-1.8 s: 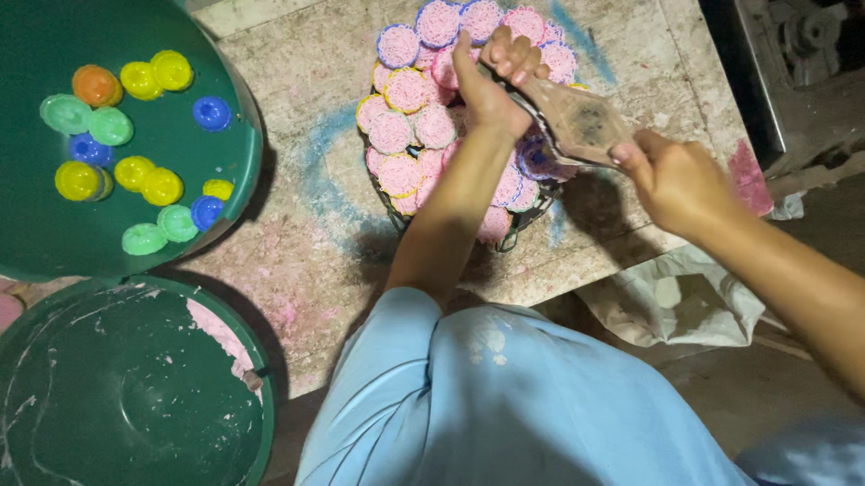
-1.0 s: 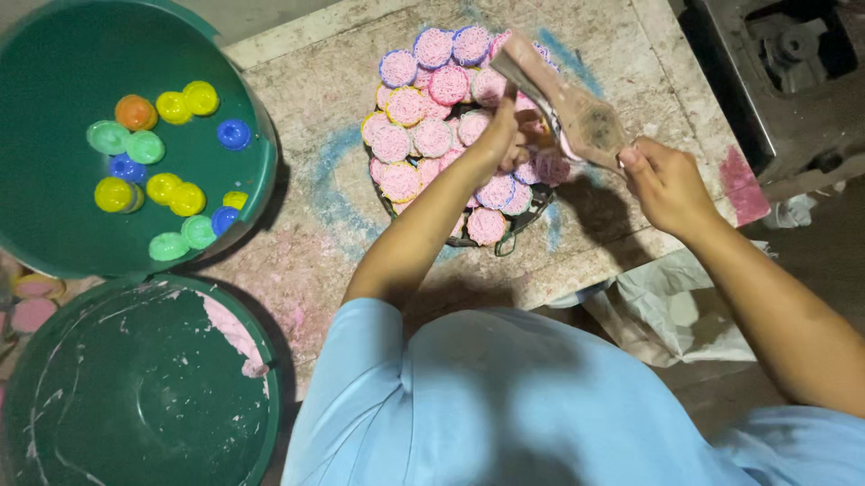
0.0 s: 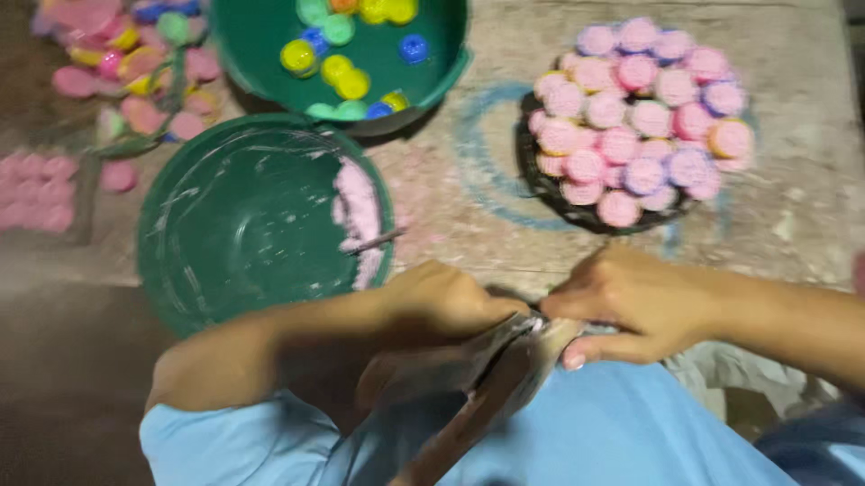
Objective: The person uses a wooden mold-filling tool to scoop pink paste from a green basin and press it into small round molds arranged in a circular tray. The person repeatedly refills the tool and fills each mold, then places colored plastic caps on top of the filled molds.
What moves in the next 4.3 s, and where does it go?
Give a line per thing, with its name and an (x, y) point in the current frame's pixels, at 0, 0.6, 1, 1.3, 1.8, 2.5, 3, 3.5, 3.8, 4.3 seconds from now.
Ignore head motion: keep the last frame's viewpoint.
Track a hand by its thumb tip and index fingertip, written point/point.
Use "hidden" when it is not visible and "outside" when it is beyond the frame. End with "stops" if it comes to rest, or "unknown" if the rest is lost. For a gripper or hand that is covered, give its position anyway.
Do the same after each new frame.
wooden and metal paste press: (493, 371) (276, 243) (207, 242) (216, 249) (207, 247) (214, 223) (340, 204) (330, 192) (323, 168) (247, 117)
metal knife: (374, 240) (374, 240) (372, 240) (343, 173) (354, 164) (381, 234) (343, 192) (329, 192) (307, 176) (331, 168)
left hand: (497, 343)/(523, 324) (248, 284)/(291, 262) (243, 248)/(247, 241) (253, 256)/(252, 250) (248, 255)/(252, 253) (254, 232)/(247, 226) (363, 218)/(346, 170) (345, 187)/(333, 149) (348, 181)/(327, 141) (288, 121)/(240, 71)
right hand: (579, 363)/(578, 321) (377, 147)/(356, 137) (420, 258)/(410, 251) (409, 184)/(406, 168) (410, 176)/(397, 159) (433, 246)/(416, 237) (394, 197)/(409, 190) (435, 195)/(412, 183) (374, 173)/(360, 156) (402, 190)/(372, 151)

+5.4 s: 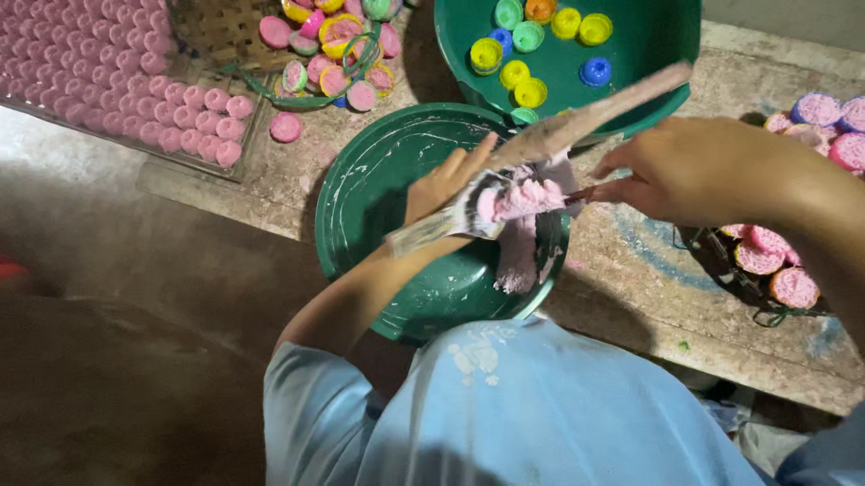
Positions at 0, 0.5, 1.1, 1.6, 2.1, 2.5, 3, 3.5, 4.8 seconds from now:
wooden and metal paste press: (487, 196) (487, 201) (471, 190) (437, 173) (420, 142) (392, 102) (829, 291) outside outside
metal knife: (561, 200) (528, 204) (512, 191) (516, 182) (493, 171) (498, 231) (531, 225) stops
left hand: (499, 209)/(496, 149) (518, 227)/(512, 161) (490, 214)/(481, 158) (462, 188)/(459, 174) (449, 152)/(435, 118) (423, 130)/(426, 104) (715, 316)/(735, 302) (850, 400)/(854, 365) outside
right hand: (610, 197)/(609, 186) (576, 220)/(585, 221) (612, 197)/(593, 185) (568, 202)/(561, 187) (527, 211)/(509, 184) (535, 249)/(519, 234) outside outside outside

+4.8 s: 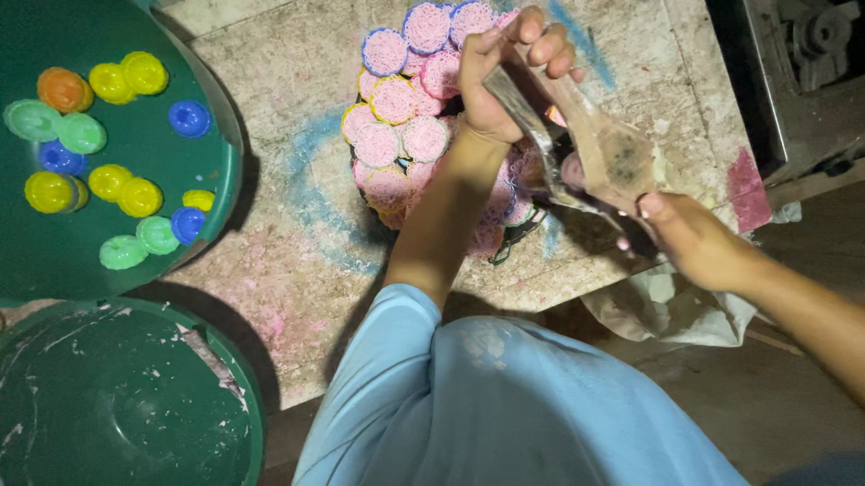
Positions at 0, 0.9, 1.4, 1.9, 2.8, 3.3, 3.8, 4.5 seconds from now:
wooden and metal paste press: (601, 151) (698, 143) (652, 170) (647, 179) (633, 202) stops
yellow plastic mold: (49, 193) (49, 193) (49, 193) (70, 184) (103, 170) (362, 210) (458, 150) (442, 43)
blue plastic mold: hidden hidden hidden hidden hidden hidden (439, 157) (429, 49)
yellow plastic mold: hidden hidden hidden hidden hidden hidden (433, 165) (391, 112)
yellow plastic mold: (139, 197) (139, 197) (139, 197) (139, 197) (155, 178) (379, 211) (429, 172) (413, 171)
left hand: (493, 31)/(523, 41) (471, 218)/(470, 157) (175, 231)/(92, 204) (83, 164)/(47, 131) (187, 203)/(158, 151) (379, 223)/(357, 134) (447, 184)/(428, 104) (326, 170)/(304, 114)
right hand: (654, 195)/(631, 237) (681, 205)/(670, 184) (635, 215)/(689, 218) unknown

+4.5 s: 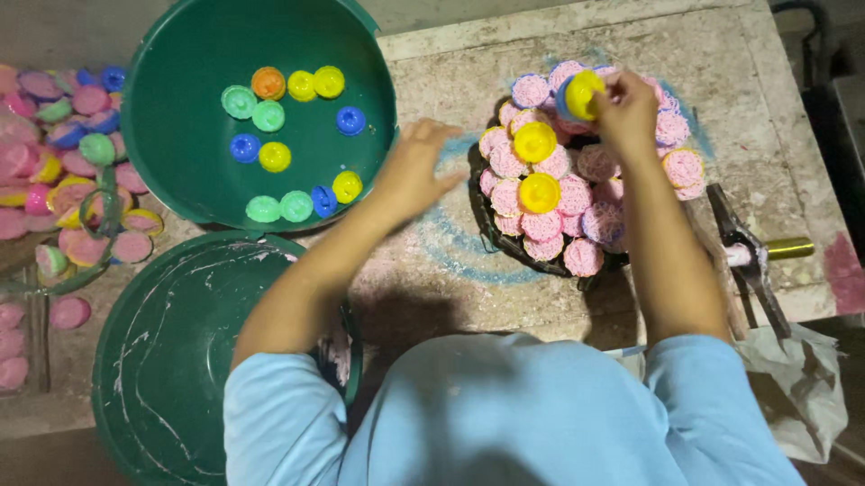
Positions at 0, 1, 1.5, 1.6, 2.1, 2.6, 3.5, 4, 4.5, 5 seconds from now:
yellow plastic mold: (585, 94) (571, 133) stops
blue plastic mold: (569, 100) (553, 89) stops
blue plastic mold: (323, 201) (323, 201) (356, 185) (357, 186) (337, 134) (556, 218) (578, 218) stops
mint green plastic mold: (296, 205) (329, 199) (342, 186) (342, 184) (319, 144) (529, 202) (553, 171) (587, 172) (580, 172) (580, 172)
mint green plastic mold: (262, 208) (262, 208) (326, 214) (325, 214) (324, 186) (493, 246) (525, 214) (509, 199) (568, 203) (624, 193)
left hand: (462, 178)/(460, 131) (331, 224)/(330, 191) (363, 211)/(363, 175) (360, 209)/(362, 175) (352, 146)/(342, 122) (538, 218)/(559, 204) (541, 175)/(558, 165) (512, 159)/(526, 142) (582, 195)/(575, 160) (453, 103)/(452, 75)
right hand: (583, 89)/(587, 83) (607, 122)/(605, 109) (606, 161)/(600, 153) (604, 167)/(598, 160) (558, 183)/(553, 172) (566, 195)/(553, 178) (596, 241)/(590, 217) (606, 198)/(602, 188) (579, 215)/(577, 206) (638, 190)/(651, 182)

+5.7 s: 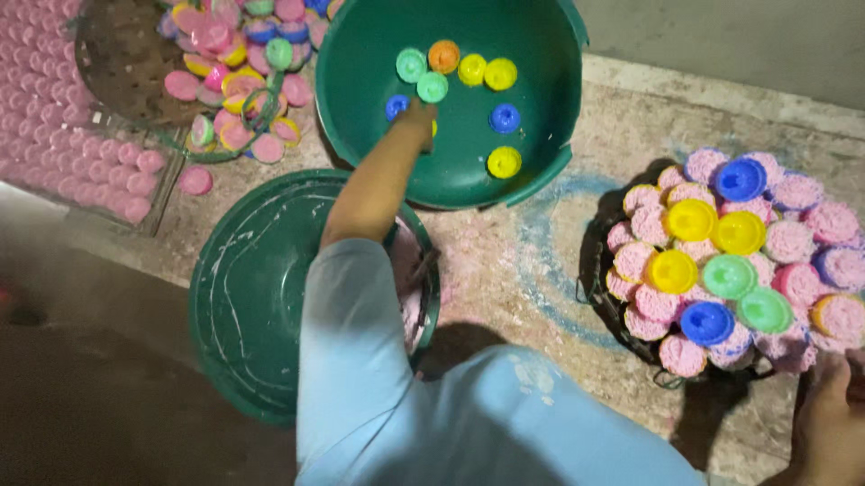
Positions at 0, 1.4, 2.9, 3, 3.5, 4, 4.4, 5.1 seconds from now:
blue plastic mold: (707, 323) (707, 322) (705, 326) (705, 325) (718, 342) (714, 326) (711, 315) (711, 315)
mint green plastic mold: (431, 86) (432, 86) (485, 42) (517, 70) (540, 44) (692, 291) (843, 246) outside
mint green plastic mold: (411, 65) (411, 65) hidden hidden hidden hidden (813, 237) outside
orange plastic mold: (443, 55) (443, 55) hidden hidden hidden hidden (803, 234) outside
yellow plastic mold: (472, 69) (472, 69) (472, 69) (483, 66) (553, 49) (679, 148) (786, 232) (793, 198)
yellow plastic mold: hidden hidden hidden hidden hidden hidden (808, 239) (857, 214)
left hand: (432, 154)/(437, 107) (447, 126)/(444, 90) (508, 57)/(491, 6) (528, 79)/(525, 23) (567, 67)/outside (645, 308)/(767, 266) (774, 273)/(843, 161) (689, 212)/(691, 130)
right hand: (833, 367)/(835, 361) (735, 331)/(734, 331) (724, 315)/(726, 311) (725, 313)/(727, 308) (701, 315)/(708, 302) (698, 285)/(696, 250) (832, 226)/(795, 218) outside

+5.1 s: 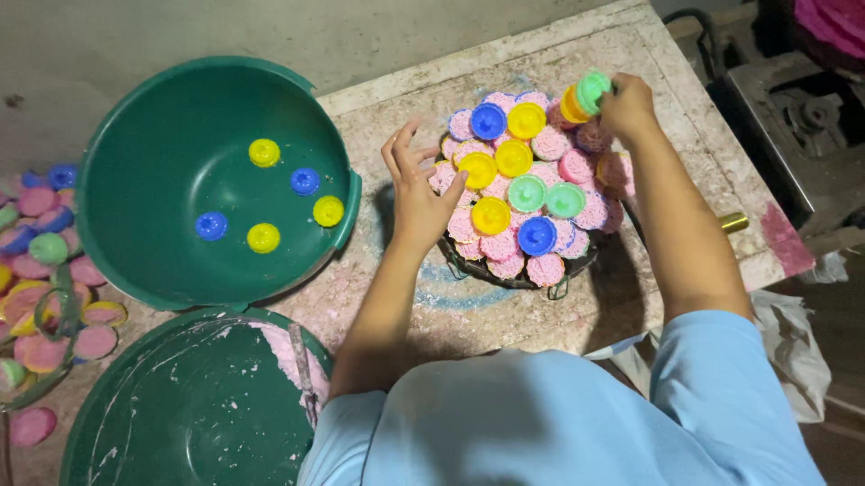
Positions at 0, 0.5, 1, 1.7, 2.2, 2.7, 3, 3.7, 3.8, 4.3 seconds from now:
wooden and metal paste press: (723, 227) (723, 227) (723, 227) (723, 227) (723, 227) (723, 227) (723, 227) (778, 225) (677, 240) (607, 232)
mint green plastic mold: (593, 92) (570, 140) (604, 175) stops
mint green plastic mold: (587, 97) (560, 145) (553, 147) (555, 142) (605, 136) (604, 139) stops
orange plastic mold: (576, 101) (547, 149) hidden hidden (551, 148) (551, 148) (551, 148) (551, 148) (551, 148) hidden
left hand: (465, 175)/(416, 120) (466, 182)/(427, 132) (471, 187)/(437, 140) (459, 182)/(426, 137) (467, 184)/(437, 139) (459, 187)/(426, 145) (444, 186)/(413, 148) (540, 199)/(544, 157) (524, 179)/(568, 150) (495, 138)/(521, 149)
right hand: (591, 89)/(590, 86) (577, 129)/(579, 117) (611, 167)/(623, 160) (547, 159)/(559, 107) (590, 148)/(619, 100) (604, 138)/(636, 106) (674, 237)/(735, 200) (739, 285)/(722, 265) (712, 312)/(662, 288) (664, 258)/(641, 283)

